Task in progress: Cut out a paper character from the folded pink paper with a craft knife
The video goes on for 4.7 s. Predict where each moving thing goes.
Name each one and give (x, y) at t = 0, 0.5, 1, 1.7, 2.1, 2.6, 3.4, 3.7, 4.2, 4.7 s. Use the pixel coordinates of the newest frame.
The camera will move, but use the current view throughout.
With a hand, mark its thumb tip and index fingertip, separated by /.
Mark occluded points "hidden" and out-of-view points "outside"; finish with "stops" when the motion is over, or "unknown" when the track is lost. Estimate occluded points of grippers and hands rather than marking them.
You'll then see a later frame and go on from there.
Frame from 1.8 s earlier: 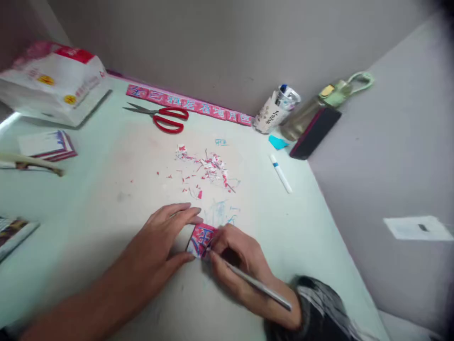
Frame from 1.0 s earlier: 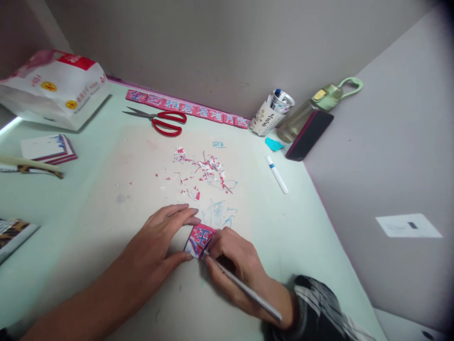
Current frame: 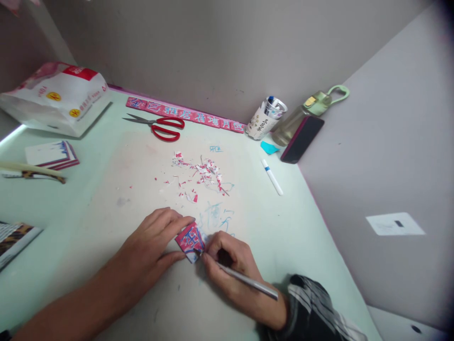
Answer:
folded pink paper with blue characters: (190, 242) (190, 240) (195, 237) (195, 238) (198, 238) (197, 242) (199, 245) (197, 243) (193, 241) (188, 235)
silver craft knife: (237, 275) (220, 296) (225, 298) (248, 254) (231, 255) (215, 255) (217, 256) (217, 254) (220, 245) (224, 245)
left hand: (185, 248)/(196, 224) (188, 244)/(189, 227) (191, 245)/(200, 246) (188, 251)/(189, 252) (189, 248)/(196, 250) (190, 250)/(197, 252) (190, 243)/(197, 246) (175, 240)/(188, 245) (192, 247)/(193, 221) (181, 245)/(188, 215)
right hand: (207, 257)/(217, 267) (203, 266)/(203, 282) (207, 266)/(204, 278) (218, 241)/(213, 244) (217, 240)/(209, 240) (192, 265)/(197, 239) (194, 262)/(198, 240) (194, 263)/(198, 241) (230, 247)/(216, 227) (218, 250)/(211, 241)

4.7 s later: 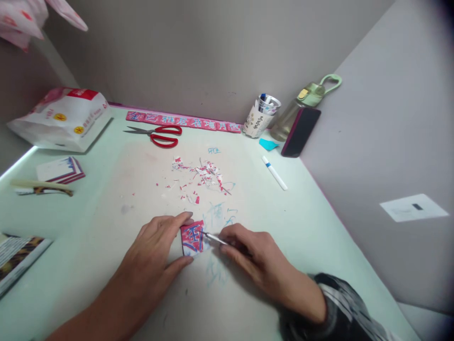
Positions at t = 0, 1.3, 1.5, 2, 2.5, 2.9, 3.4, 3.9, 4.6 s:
folded pink paper with blue characters: (192, 238) (192, 237) (192, 237) (192, 237) (192, 237) (192, 238) (189, 226) (185, 228) (175, 238)
silver craft knife: (228, 244) (223, 252) (223, 252) (222, 254) (220, 255) (223, 245) (233, 227) (234, 225) (221, 243)
left hand: (185, 249)/(190, 217) (182, 247)/(189, 217) (181, 247)/(188, 216) (182, 246)/(190, 217) (182, 246)/(190, 216) (183, 246)/(189, 216) (181, 237)/(187, 210) (184, 237)/(183, 209) (183, 246)/(176, 215)
right hand: (223, 249)/(214, 241) (223, 254)/(214, 256) (223, 255)/(213, 257) (221, 254)/(215, 259) (219, 256)/(212, 259) (224, 243)/(217, 250) (234, 226)/(229, 229) (236, 227)/(230, 227) (223, 247)/(215, 247)

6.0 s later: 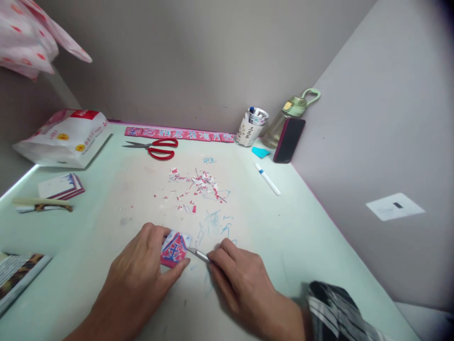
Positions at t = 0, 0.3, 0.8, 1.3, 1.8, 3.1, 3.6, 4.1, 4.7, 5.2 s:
right hand: (213, 264)/(207, 268) (211, 261)/(206, 265) (214, 263)/(208, 267) (211, 258)/(207, 263) (209, 255)/(207, 261) (214, 263)/(209, 268) (213, 265)/(210, 272) (214, 271)/(211, 278) (217, 272)/(206, 271) (218, 272)/(206, 269)

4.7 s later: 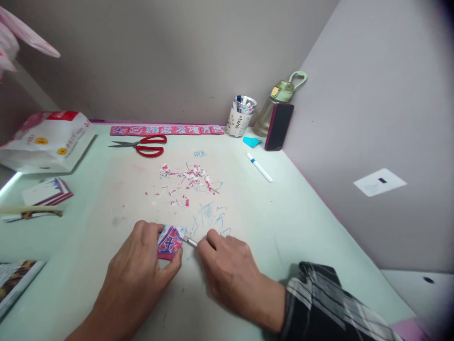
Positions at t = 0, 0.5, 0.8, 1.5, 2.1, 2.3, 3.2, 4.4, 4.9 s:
silver craft knife: (203, 249) (203, 249) (204, 249) (203, 247) (204, 244) (208, 230) (205, 250) (205, 252) (206, 255)
left hand: (171, 243)/(163, 233) (172, 242)/(163, 232) (172, 243)/(164, 232) (172, 242)/(164, 234) (173, 242)/(165, 234) (171, 243)/(163, 234) (170, 242)/(165, 232) (169, 243)/(164, 224) (171, 241)/(167, 219)
right hand: (213, 260)/(202, 259) (215, 260)/(202, 258) (215, 258)/(203, 257) (212, 255)/(201, 254) (210, 251)/(200, 249) (209, 231)/(205, 233) (206, 252)/(203, 256) (206, 253)/(201, 254) (208, 259)/(204, 263)

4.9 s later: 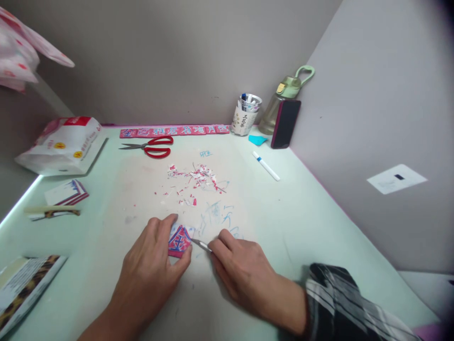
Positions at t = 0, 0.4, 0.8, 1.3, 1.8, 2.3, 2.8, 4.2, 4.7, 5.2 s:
folded pink paper with blue characters: (179, 242) (180, 241) (180, 242) (180, 240) (179, 241) (180, 241) (190, 254) (183, 245) stops
silver craft knife: (214, 253) (214, 254) (211, 250) (208, 246) (209, 246) (207, 245) (222, 224) (217, 252) stops
left hand: (181, 239)/(176, 218) (182, 239)/(178, 216) (181, 238)/(175, 210) (182, 238)/(175, 208) (182, 237)/(174, 208) (182, 236)/(174, 208) (190, 253)/(184, 221) (185, 245)/(178, 247) stops
right hand: (217, 257)/(213, 261) (218, 258)/(213, 263) (219, 259)/(211, 261) (220, 257)/(206, 256) (222, 259)/(209, 257) (220, 257)/(207, 255) (221, 223)/(219, 225) (216, 252)/(212, 252) stops

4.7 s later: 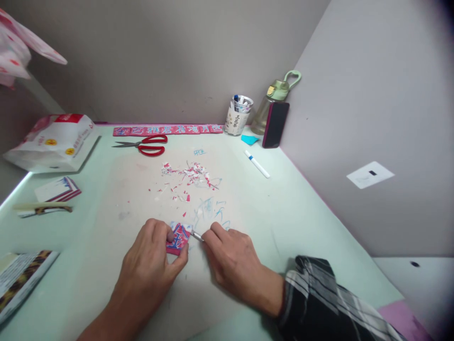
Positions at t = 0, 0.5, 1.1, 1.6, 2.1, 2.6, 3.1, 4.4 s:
silver craft knife: (209, 242) (208, 242) (206, 238) (205, 239) (209, 239) (216, 221) (212, 243) (211, 244)
left hand: (178, 239)/(171, 243) (178, 240)/(170, 244) (177, 240)/(171, 245) (179, 241)/(170, 244) (179, 241)/(169, 243) (172, 248)/(171, 238) (181, 243)/(175, 225) (172, 245)/(169, 221)
right hand: (209, 244)/(205, 247) (211, 245)/(205, 246) (206, 240)/(204, 243) (207, 241)/(205, 243) (212, 241)/(207, 243) (215, 221)/(214, 223) (211, 243)/(209, 247) (209, 247)/(206, 249)

